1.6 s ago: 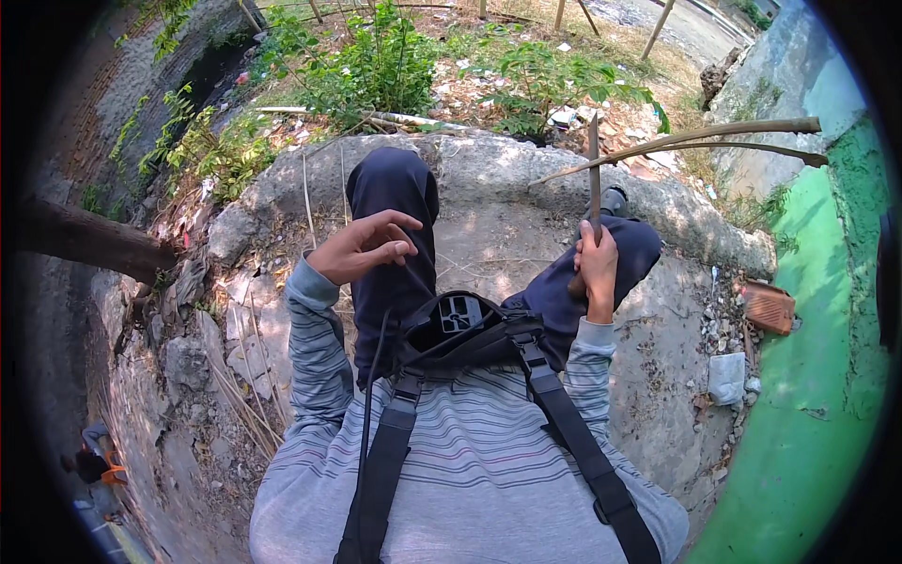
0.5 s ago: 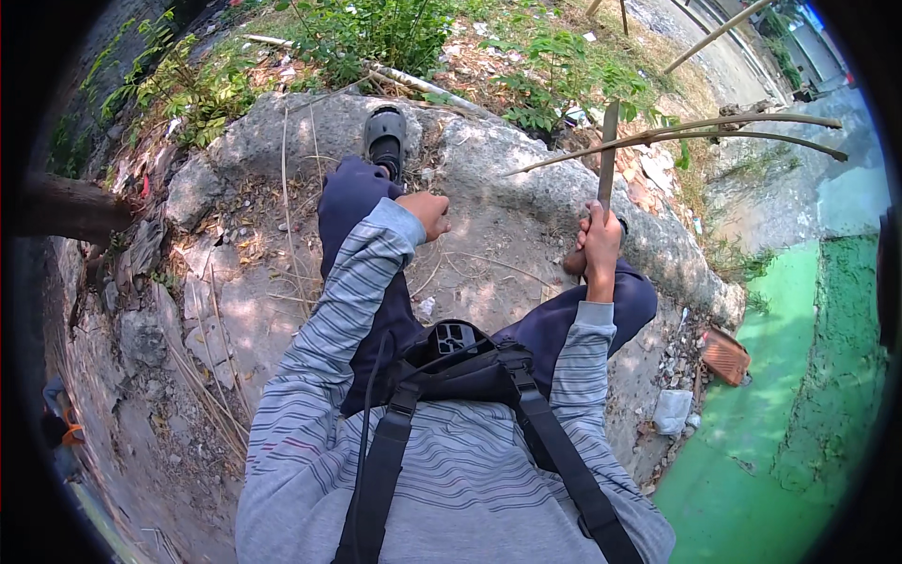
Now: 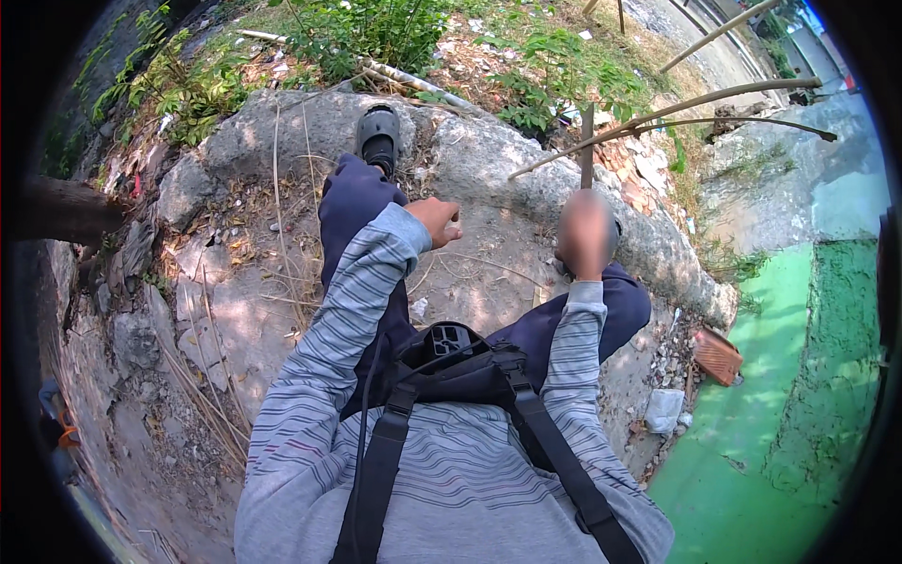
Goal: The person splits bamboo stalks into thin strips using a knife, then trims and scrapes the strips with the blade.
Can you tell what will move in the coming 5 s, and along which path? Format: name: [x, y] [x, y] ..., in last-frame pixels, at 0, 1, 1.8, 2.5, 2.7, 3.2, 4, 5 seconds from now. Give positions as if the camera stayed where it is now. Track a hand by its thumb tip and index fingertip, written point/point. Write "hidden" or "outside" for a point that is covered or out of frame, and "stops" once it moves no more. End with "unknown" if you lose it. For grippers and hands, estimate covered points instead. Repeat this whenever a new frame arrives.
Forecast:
machete knife with wooden handle: [586, 176] [574, 169] [578, 169] [578, 161] [553, 184] [544, 197] [555, 178] [564, 179]
long straight bamboo strip: [662, 111] [666, 93] [663, 105] [664, 82] [645, 99] [623, 74] [665, 98] [679, 97]
thin bamboo strip with a node: [684, 121] [689, 107] [681, 120] [681, 95] [658, 107] [650, 90] [667, 102] [690, 114]
right hand: [579, 195]/[573, 206] [573, 186]/[565, 198] [581, 185]/[577, 199] [568, 179]/[560, 193] [551, 193]/[547, 207] [535, 207]/[537, 222] [551, 191]/[545, 204] [557, 196]/[553, 210]

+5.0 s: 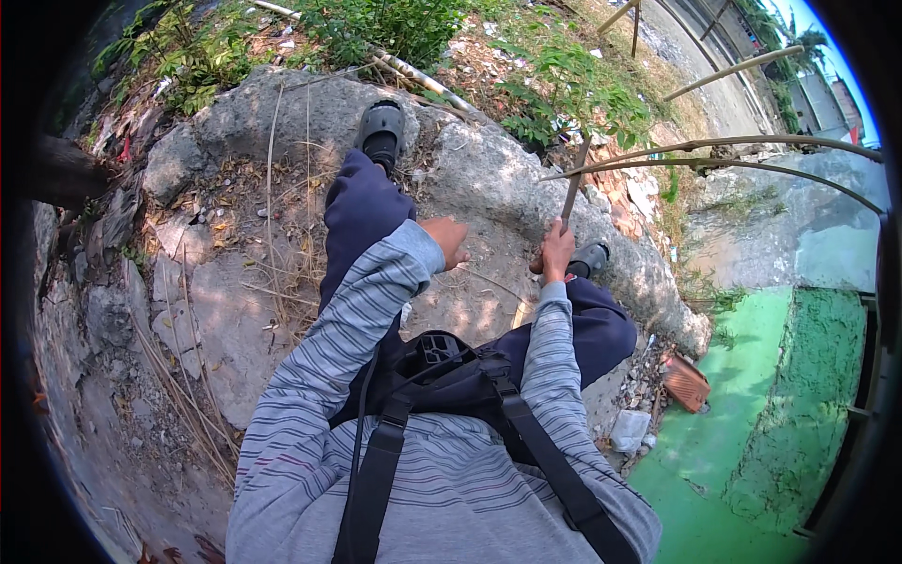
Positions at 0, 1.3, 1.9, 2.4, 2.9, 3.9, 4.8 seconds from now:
machete knife with wooden handle: [569, 204] [575, 203] [559, 206] [550, 213] [557, 212] [544, 228] [525, 232]
long straight bamboo strip: [698, 144] [710, 167] [696, 184] [671, 221] [686, 205] [605, 318] [581, 347]
thin bamboo strip with a node: [705, 162] [711, 189] [693, 196] [667, 229] [672, 228] [597, 343] [572, 367]
left hand: [469, 258]/[458, 238] [473, 260]/[463, 241] [472, 263]/[460, 243] [475, 260]/[465, 237] [478, 260]/[468, 235] [475, 265]/[466, 240] [483, 273]/[484, 239]
right hand: [560, 220]/[553, 233] [563, 216]/[555, 227] [552, 221]/[543, 230] [541, 228]/[534, 237] [551, 226]/[546, 236] [539, 237]/[531, 247] [520, 243]/[514, 259]

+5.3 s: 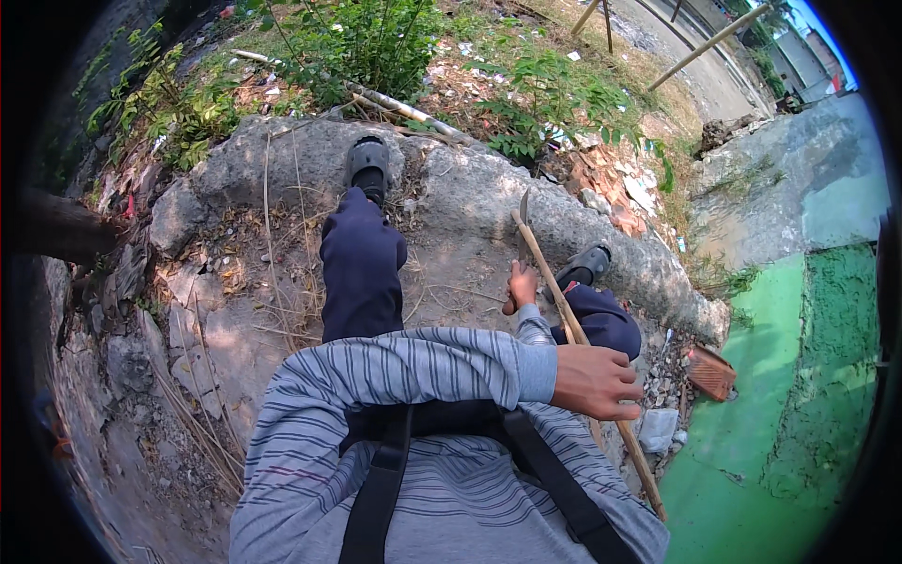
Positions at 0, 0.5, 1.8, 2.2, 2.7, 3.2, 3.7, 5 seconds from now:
machete knife with wooden handle: [523, 243] [543, 213] [535, 227] [531, 234] [546, 225] [542, 225] [540, 231] hidden
long straight bamboo strip: [581, 338] [714, 292] [678, 163] [678, 232] [717, 226] [592, 320] [575, 326] [602, 326]
thin bamboo strip with a node: [569, 336] [615, 357] [670, 201] [655, 262] [687, 277] [594, 346] [580, 314] [542, 317]
left hand: [606, 409]/[628, 403] [686, 289]/[695, 276] [541, 138]/[521, 85] [411, 50]/[324, 22] [410, 87]/[340, 65] [423, 85]/[353, 62] [418, 88]/[358, 63] [532, 319]/[543, 315]
right hand: [515, 261]/[514, 271] [524, 253]/[518, 265] [526, 240]/[522, 254] [529, 249]/[524, 261] [540, 237]/[532, 249] [540, 236]/[531, 248] [530, 245]/[523, 257] [487, 281]/[496, 281]

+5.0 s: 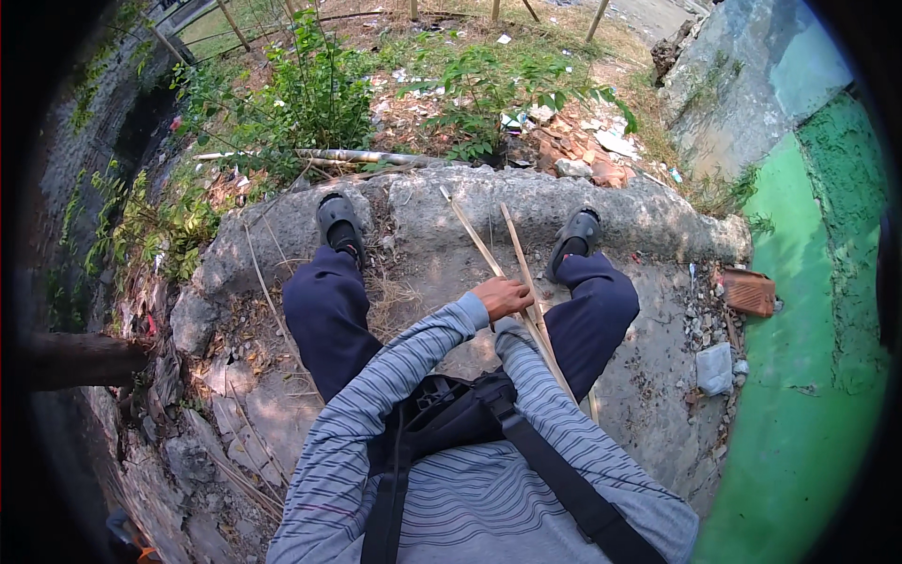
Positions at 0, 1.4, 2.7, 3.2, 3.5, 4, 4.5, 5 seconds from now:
machete knife with wooden handle: hidden [490, 325] [618, 165] [633, 134] [641, 113] [617, 153] [495, 210] [474, 222]
long straight bamboo strip: [514, 293] [410, 185] [422, 240] stops
thin bamboo strip with a node: [534, 299] [534, 299] [536, 292] [510, 226] [425, 143] [296, 168] [327, 229] [377, 278]
left hand: [518, 306]/[527, 299] [417, 186]/[408, 168] [539, 295]/[536, 303] [525, 241]/[522, 226] [425, 143]/[420, 114] [293, 170]/[286, 134] [428, 263]/[427, 260] [451, 280]/[446, 273]
right hand: [474, 285]/[485, 282] [482, 287]/[491, 290] [599, 183]/[596, 180] [621, 177]/[611, 169] [611, 182]/[605, 164] [581, 218]/[586, 208] [477, 263]/[486, 257] [459, 266]/[468, 261]

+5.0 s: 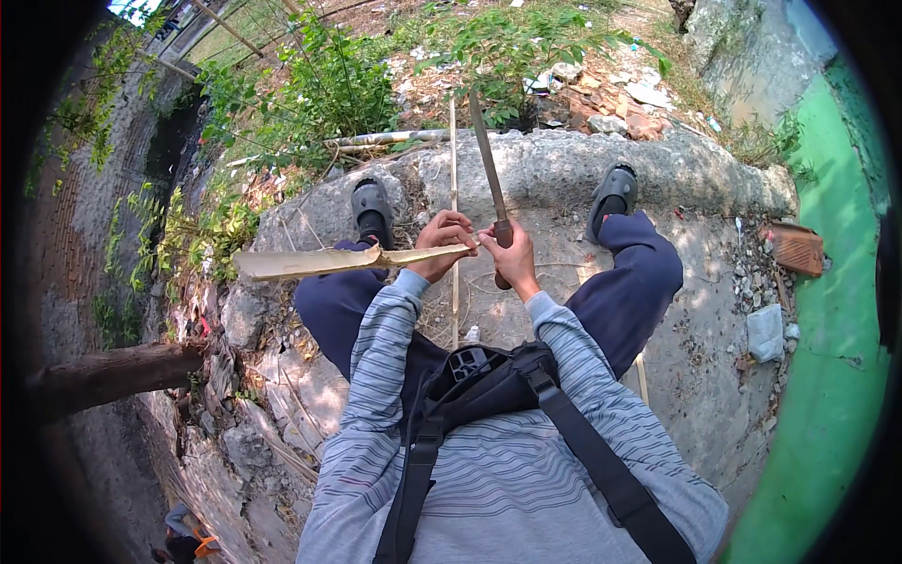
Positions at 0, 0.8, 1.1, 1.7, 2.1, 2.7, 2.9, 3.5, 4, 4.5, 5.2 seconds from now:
machete knife with wooden handle: [495, 190] [487, 206] [438, 245] [458, 239] [458, 234] [447, 227] [458, 229] [471, 224] [476, 226] [467, 228] [463, 225]
thin bamboo strip with a node: [402, 257] [370, 265] [359, 258] [353, 262] [356, 262] [355, 274] [369, 270] [356, 273] [368, 277] [360, 272] [395, 288]
left hand: [475, 252]/[470, 245] [383, 236]/[416, 245] [362, 232]/[396, 250] [353, 232]/[391, 251] [363, 228]/[400, 249] [365, 236]/[404, 258] [375, 234]/[409, 255] [373, 229]/[397, 257] [390, 232]/[411, 261] [388, 231]/[409, 262] [427, 233]/[432, 269]
right hand: [483, 236]/[493, 230] [483, 244]/[496, 244] [479, 298]/[486, 279] [471, 303]/[476, 298] [471, 302]/[475, 296] [472, 287]/[481, 286] [477, 282]/[485, 283] [478, 277]/[486, 280] [480, 278]/[489, 281] [478, 279]/[485, 276] [473, 277]/[483, 280]

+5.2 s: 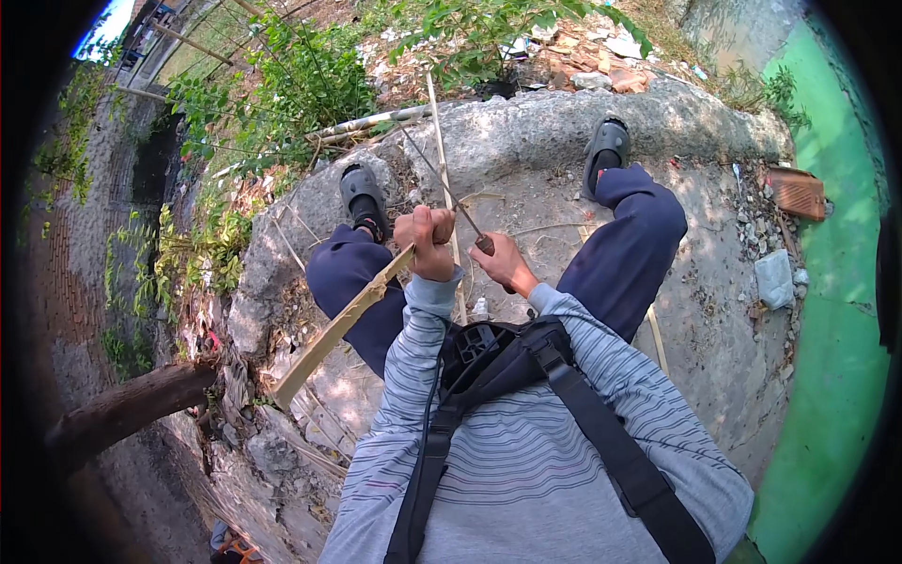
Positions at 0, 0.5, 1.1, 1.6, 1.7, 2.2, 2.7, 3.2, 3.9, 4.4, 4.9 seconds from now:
machete knife with wooden handle: [454, 197] [451, 199] [472, 194] [445, 206] [441, 210] [428, 192] [428, 204] [449, 167] [479, 137] [490, 112] [501, 122]
thin bamboo strip with a node: [392, 271] [351, 267] [404, 240] [378, 267] [378, 284] [391, 307] [434, 278] [441, 276] [439, 273] [447, 265] [454, 262]
left hand: [414, 209]/[425, 245] [383, 217]/[398, 247] [444, 238]/[417, 202] [406, 213]/[447, 267] [415, 221]/[446, 269] [427, 253]/[441, 261] [453, 246]/[457, 267] [464, 248]/[465, 265] [456, 246]/[463, 262] [465, 247]/[473, 261] [468, 247]/[478, 263]
right hand: [471, 249]/[482, 251] [476, 252]/[487, 252] [480, 241]/[488, 247] [478, 251]/[488, 248] [479, 255]/[489, 253] [471, 241]/[482, 230] [488, 238]/[495, 224] [499, 209]/[509, 201] [486, 206]/[496, 210] [482, 187]/[496, 172] [489, 175]/[495, 179]

